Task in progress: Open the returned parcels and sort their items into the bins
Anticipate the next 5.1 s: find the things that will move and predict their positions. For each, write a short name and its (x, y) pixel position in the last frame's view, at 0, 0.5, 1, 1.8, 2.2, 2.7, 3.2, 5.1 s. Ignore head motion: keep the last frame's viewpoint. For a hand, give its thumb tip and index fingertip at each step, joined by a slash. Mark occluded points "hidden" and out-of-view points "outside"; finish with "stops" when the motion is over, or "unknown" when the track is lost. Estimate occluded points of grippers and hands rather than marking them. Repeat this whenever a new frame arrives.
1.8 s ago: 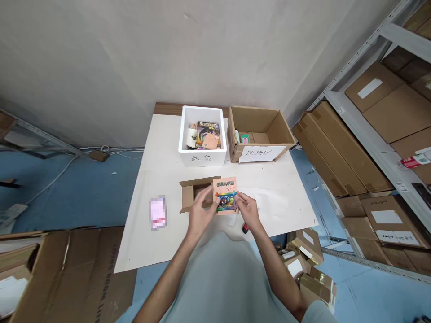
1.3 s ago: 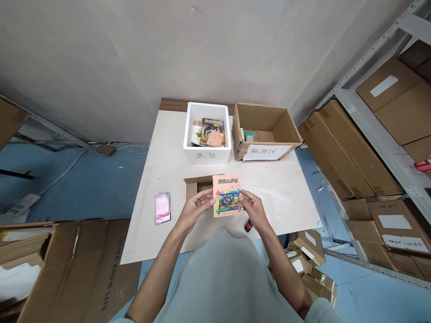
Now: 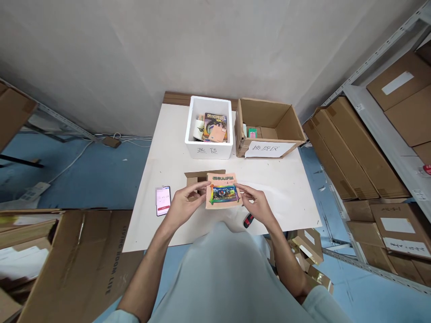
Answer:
peach illustrated booklet: (224, 191) (227, 189) (217, 183) (216, 120) stops
small open cardboard box: (199, 180) (199, 180) (199, 180) (199, 180) (199, 180) (199, 180) (199, 180) (206, 189)
white foam wrapping sheet: (273, 199) (273, 199) (273, 199) (248, 202) (253, 203) (266, 194) (242, 190) (194, 181)
left hand: (209, 193)/(210, 184) (215, 189)/(214, 194) (210, 186)/(207, 173) (237, 202)/(239, 196) (242, 204)/(245, 197) (255, 194)/(255, 189) (218, 185)/(213, 180) (187, 189)/(184, 187)
right hand: (238, 196)/(232, 185) (241, 186)/(238, 199) (225, 185)/(223, 179) (267, 206)/(270, 201) (268, 202)/(266, 200) (261, 195)/(257, 191) unknown

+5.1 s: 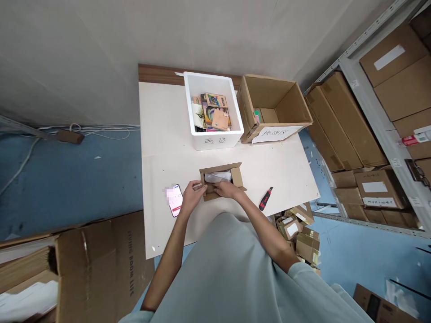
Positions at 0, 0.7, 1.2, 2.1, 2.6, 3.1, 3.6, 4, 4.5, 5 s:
small open cardboard box: (222, 181) (243, 180) (325, 224) hidden hidden hidden hidden hidden hidden hidden
white foam wrapping sheet: (218, 177) (246, 180) (335, 224) hidden hidden hidden hidden hidden hidden hidden
left hand: (206, 185)/(201, 183) (237, 184)/(227, 177) (334, 224)/(325, 211) (318, 237)/(308, 229) (262, 255)/(257, 250) outside outside outside outside outside
right hand: (212, 188)/(212, 189) (265, 187)/(262, 185) (347, 244)/(338, 237) (322, 237)/(314, 233) (275, 240)/(267, 233) (155, 307)/(158, 291) outside outside outside outside

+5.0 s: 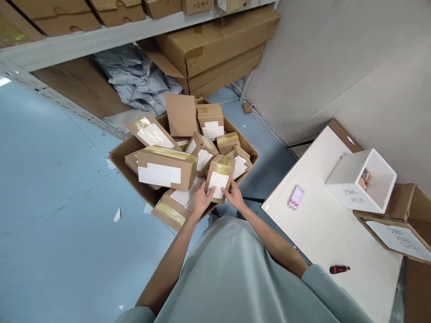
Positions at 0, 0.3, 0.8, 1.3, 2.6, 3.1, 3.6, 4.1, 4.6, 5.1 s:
small taped cardboard parcel: (220, 179) (242, 176) (324, 208) (323, 221) (329, 226) stops
medium yellow-taped cardboard parcel: (166, 169) (166, 169) (166, 169) (166, 169) (177, 168) (190, 181) (200, 181) (272, 184) (324, 213) (320, 217)
left hand: (214, 187)/(211, 182) (237, 189)/(233, 179) (321, 217)/(322, 206) (312, 223)/(310, 216) (156, 154)/(145, 152) (171, 199)/(169, 188) (182, 186)/(176, 181) (270, 202)/(261, 200) (338, 231)/(330, 233) (322, 213)/(314, 214)
right hand: (220, 186)/(226, 174) (246, 184)/(250, 170) (334, 217)/(337, 210) (325, 217)/(325, 211) (194, 161)/(193, 163) (209, 190)/(212, 187) (221, 186)/(221, 178) (289, 176)/(284, 168) (325, 198)/(323, 198) (319, 190)/(313, 188)

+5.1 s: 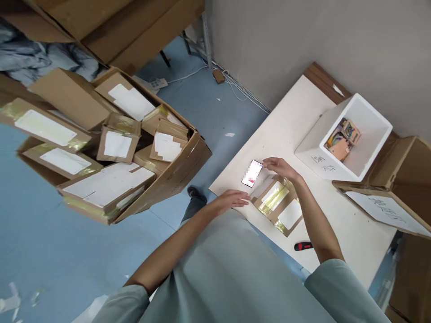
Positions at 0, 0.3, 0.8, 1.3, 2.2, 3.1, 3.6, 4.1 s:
small taped cardboard parcel: (289, 214) (289, 214) (289, 214) (289, 214) (289, 214) (289, 214) (289, 214) (327, 232)
medium yellow-taped cardboard parcel: (271, 195) (271, 195) (271, 195) (271, 195) (271, 195) (271, 195) (271, 195) (309, 216)
large taped cardboard parcel: (108, 189) (108, 189) (101, 194) (103, 191) (115, 190) (279, 194) (274, 198) (291, 200)
left hand: (248, 195)/(248, 197) (168, 173)/(175, 171) (58, 205)/(52, 194) (54, 189)/(60, 183) (32, 200)/(35, 190) (261, 217)/(253, 198) (256, 216)/(260, 194) (289, 219)/(285, 192)
right hand: (262, 166)/(261, 163) (199, 154)/(201, 150) (104, 189)/(110, 180) (95, 210)/(110, 197) (118, 198)/(137, 191) (283, 220)/(283, 207) (275, 236)/(288, 224) (295, 234)/(306, 226)

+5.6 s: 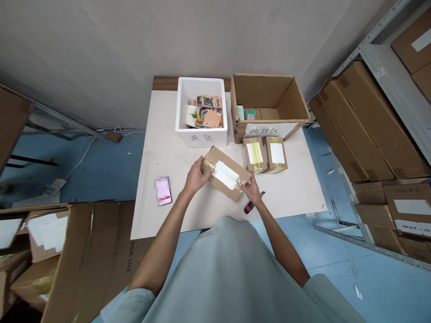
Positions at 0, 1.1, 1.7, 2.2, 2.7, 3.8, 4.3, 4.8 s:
large taped cardboard parcel: (226, 174) (207, 199) (206, 188) (207, 192) (210, 202) (205, 204) (207, 199) (218, 194)
left hand: (212, 169)/(202, 154) (174, 219)/(171, 215) (181, 202)/(179, 194) (188, 211)/(186, 205) (188, 212)/(181, 204) (177, 207)/(181, 206) (182, 214)/(180, 209) (201, 217)/(198, 207)
right hand: (238, 183)/(248, 169) (213, 219)/(223, 203) (217, 193)/(222, 190) (221, 209)/(226, 195) (233, 204)/(233, 194) (227, 195)/(228, 192) (225, 204)/(228, 196) (242, 197)/(240, 195)

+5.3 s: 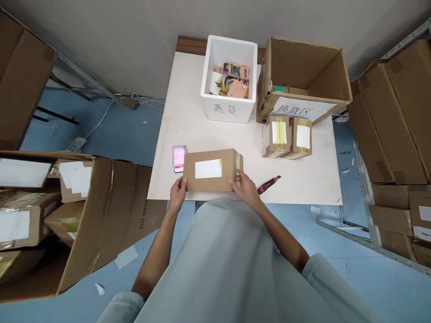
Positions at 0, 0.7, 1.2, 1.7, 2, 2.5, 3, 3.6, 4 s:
small taped cardboard parcel: (301, 137) (301, 137) (301, 137) (301, 137) (300, 132) (296, 135) (286, 133) stops
medium yellow-taped cardboard parcel: (277, 135) (277, 135) (277, 135) (277, 135) (277, 135) (277, 134) (265, 132) stops
large taped cardboard parcel: (213, 170) (220, 171) (223, 168) (223, 162) (219, 163) (219, 163) (219, 163) (219, 163) (221, 167)
red and black utility knife: (268, 185) (268, 185) (268, 185) (268, 185) (268, 185) (268, 185) (268, 185) (263, 182) (255, 160)
left hand: (186, 178)/(186, 176) (197, 177)/(198, 180) (202, 171)/(198, 166) (209, 154)/(198, 141) (262, 145)/(257, 135) (268, 149)/(269, 144) (258, 147)/(257, 137) (198, 167)/(190, 159) (199, 172)/(197, 163)
right hand: (228, 180)/(234, 169) (237, 181)/(240, 175) (247, 171)/(248, 167) (255, 156)/(255, 154) (294, 140)/(306, 141) (289, 144)/(304, 143) (289, 145)/(299, 147) (260, 181)/(271, 174) (256, 166)/(256, 159)

